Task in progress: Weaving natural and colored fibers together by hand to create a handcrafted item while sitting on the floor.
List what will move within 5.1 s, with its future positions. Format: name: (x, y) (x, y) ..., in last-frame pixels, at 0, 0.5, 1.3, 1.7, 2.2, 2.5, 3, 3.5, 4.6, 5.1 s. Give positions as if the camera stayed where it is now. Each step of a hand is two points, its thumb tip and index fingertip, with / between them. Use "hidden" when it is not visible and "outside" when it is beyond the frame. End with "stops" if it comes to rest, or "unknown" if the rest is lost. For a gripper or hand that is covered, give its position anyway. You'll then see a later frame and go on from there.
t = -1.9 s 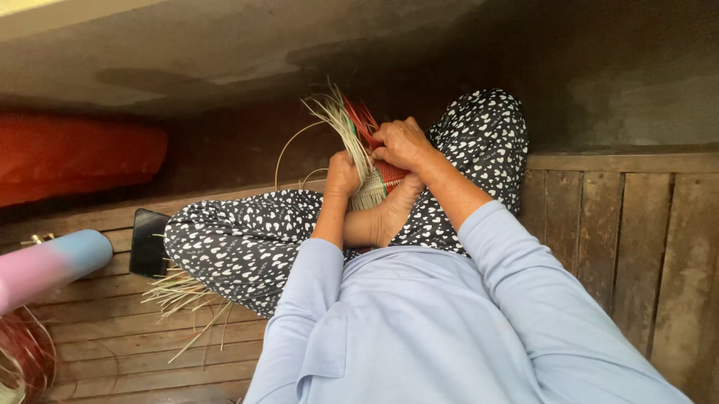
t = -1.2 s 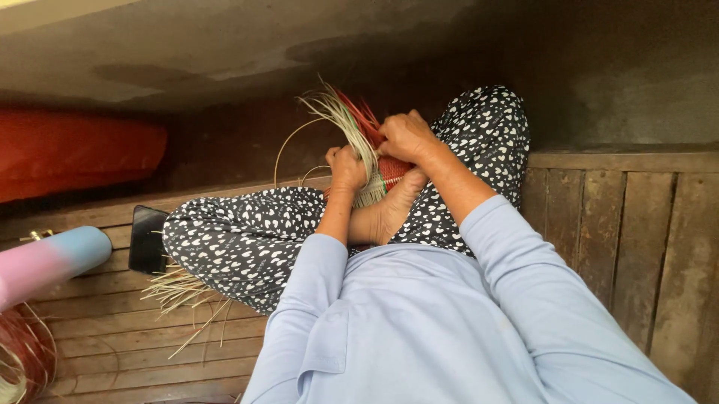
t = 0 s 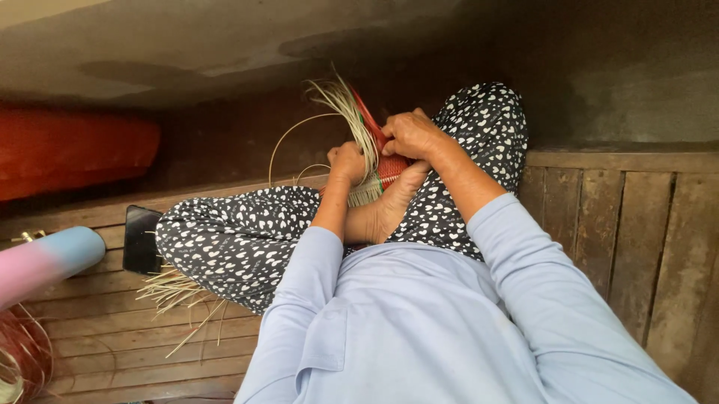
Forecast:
left hand: (380, 152)/(368, 158) (371, 148)/(369, 151) (374, 156)/(369, 157) (391, 149)/(379, 149) (375, 142)/(375, 147) (385, 147)/(378, 147) (380, 144)/(377, 149) (386, 141)/(379, 143) (383, 140)/(380, 141) (380, 139)/(375, 146)
right hand: (381, 152)/(388, 145) (382, 147)/(384, 142) (381, 141)/(383, 138) (381, 136)/(384, 133) (383, 143)/(384, 139) (382, 133)/(387, 132) (382, 132)/(388, 134) (389, 141)/(390, 139) (391, 139)/(392, 138) (392, 119)/(386, 116)

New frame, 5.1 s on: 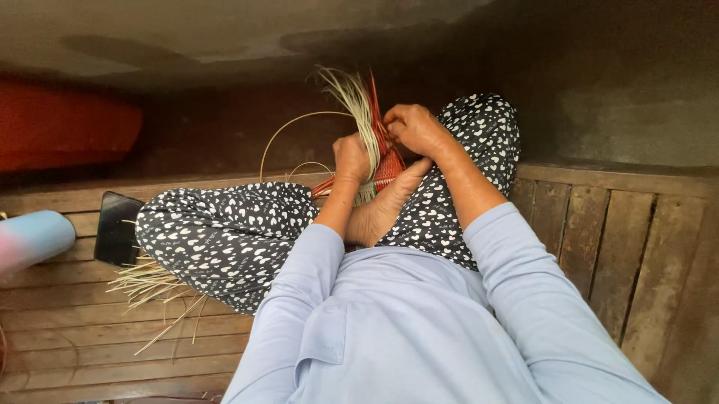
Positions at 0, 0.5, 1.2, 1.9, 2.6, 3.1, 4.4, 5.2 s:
woven piece of natural, red and green fibers: (376, 160) (375, 160) (365, 163) (359, 163) (356, 162) (355, 164) (370, 174) (372, 171)
left hand: (376, 142)/(371, 148) (374, 140)/(374, 145) (358, 128)/(361, 131) (330, 116)/(333, 112) (360, 97)/(350, 78) (295, 69)/(282, 63) (306, 154)/(298, 158) (338, 170)/(334, 170)
right hand: (391, 122)/(384, 119) (385, 137)/(382, 132) (359, 146)/(362, 144) (368, 181)/(364, 177) (355, 180)/(342, 163) (388, 223)/(376, 214) (428, 152)/(424, 145) (396, 133)/(389, 122)

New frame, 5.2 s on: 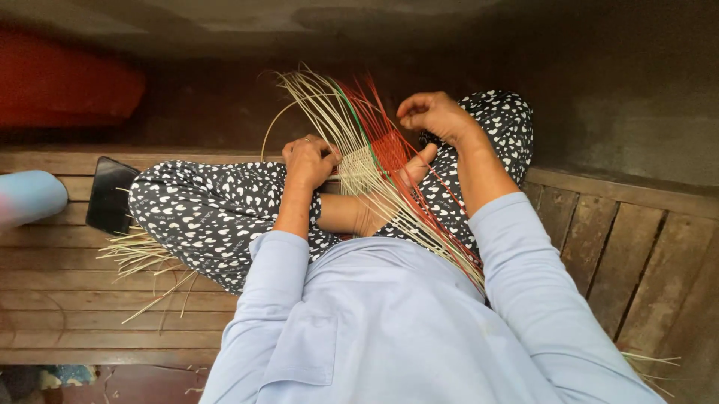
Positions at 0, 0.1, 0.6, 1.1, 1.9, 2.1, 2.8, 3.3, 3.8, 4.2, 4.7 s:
left hand: (340, 156)/(335, 155) (340, 155)/(336, 155) (391, 135)/(390, 130) (389, 132)/(384, 135) (392, 135)/(386, 130) (388, 132)/(384, 131) (386, 129)/(385, 128) (388, 128)/(386, 129) (388, 126)/(389, 126) (387, 127)/(388, 130) (393, 122)/(391, 131)
right hand: (403, 123)/(397, 111) (394, 126)/(390, 120) (395, 132)/(394, 124) (402, 124)/(393, 119) (395, 127)/(388, 121) (400, 121)/(394, 115) (387, 133)/(384, 127) (387, 135)/(389, 127) (388, 131)/(389, 125) (397, 167)/(398, 162) (518, 343)/(500, 353)

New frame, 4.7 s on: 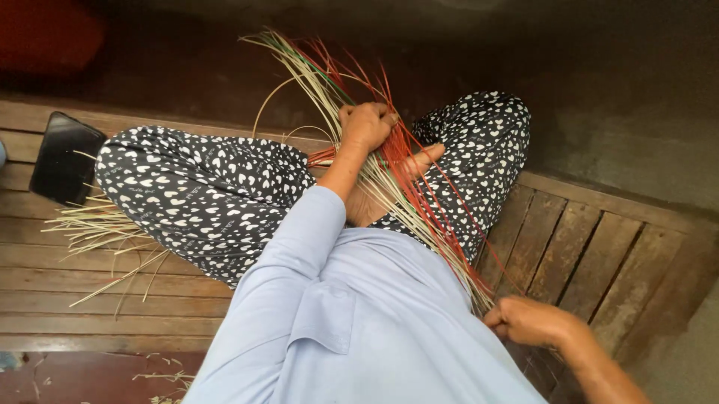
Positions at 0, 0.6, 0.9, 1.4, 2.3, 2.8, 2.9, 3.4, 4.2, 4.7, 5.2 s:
left hand: (396, 112)/(391, 120) (399, 159)/(404, 150) (396, 159)/(401, 154) (395, 159)/(401, 156) (395, 157)/(402, 153) (396, 158)/(403, 154) (397, 158)/(405, 151) (416, 104)/(397, 106) (400, 100)/(384, 98) (418, 110)/(407, 114) (424, 106)/(399, 112)
right hand: (502, 337)/(485, 346) (399, 134)/(389, 120) (394, 129)/(388, 121) (405, 133)/(388, 117) (389, 112)/(392, 104) (397, 103)/(397, 102) (401, 105)/(400, 105) (404, 111)/(394, 108) (396, 116)/(389, 114) (396, 127)/(394, 117) (405, 110)/(394, 109)

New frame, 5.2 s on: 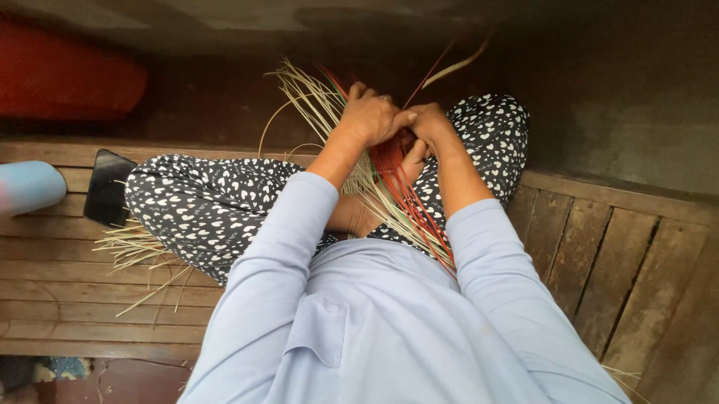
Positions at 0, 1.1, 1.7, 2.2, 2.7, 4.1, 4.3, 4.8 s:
long red strand with pale tip: (425, 82) (471, 96) hidden hidden hidden (430, 71) (400, 79) (313, 104)
left hand: (415, 115)/(394, 122) (462, 90)/(481, 77) (389, 103)/(376, 101) (409, 119)/(398, 126) (402, 110)/(388, 119) (419, 104)/(400, 115) (403, 103)/(380, 118) (389, 122)/(379, 127)
right hand: (404, 120)/(393, 120) (403, 116)/(398, 118) (391, 130)/(384, 126) (396, 137)/(393, 131) (400, 110)/(394, 107) (398, 114)/(400, 127) (393, 115)/(391, 127) (392, 123)/(387, 129)

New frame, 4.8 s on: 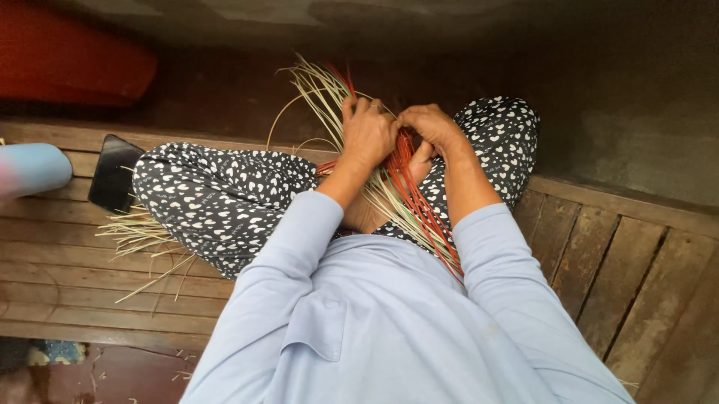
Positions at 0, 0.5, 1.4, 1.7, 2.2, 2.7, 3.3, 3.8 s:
long red strand with pale tip: (327, 96) (218, 121) (255, 183) (253, 176) (252, 175) (256, 173) (261, 176) (269, 135)
left hand: (401, 118)/(390, 123) (188, 83)/(166, 66) (333, 156)/(330, 161) (331, 157)/(337, 160) (332, 156)/(341, 160) (332, 153)/(341, 158) (326, 152)/(331, 157) (154, 142)/(157, 138)
right hand: (403, 119)/(398, 125) (395, 133)/(392, 126) (387, 138)/(385, 116) (381, 145)/(376, 118) (409, 116)/(407, 110) (402, 123)/(401, 125) stops

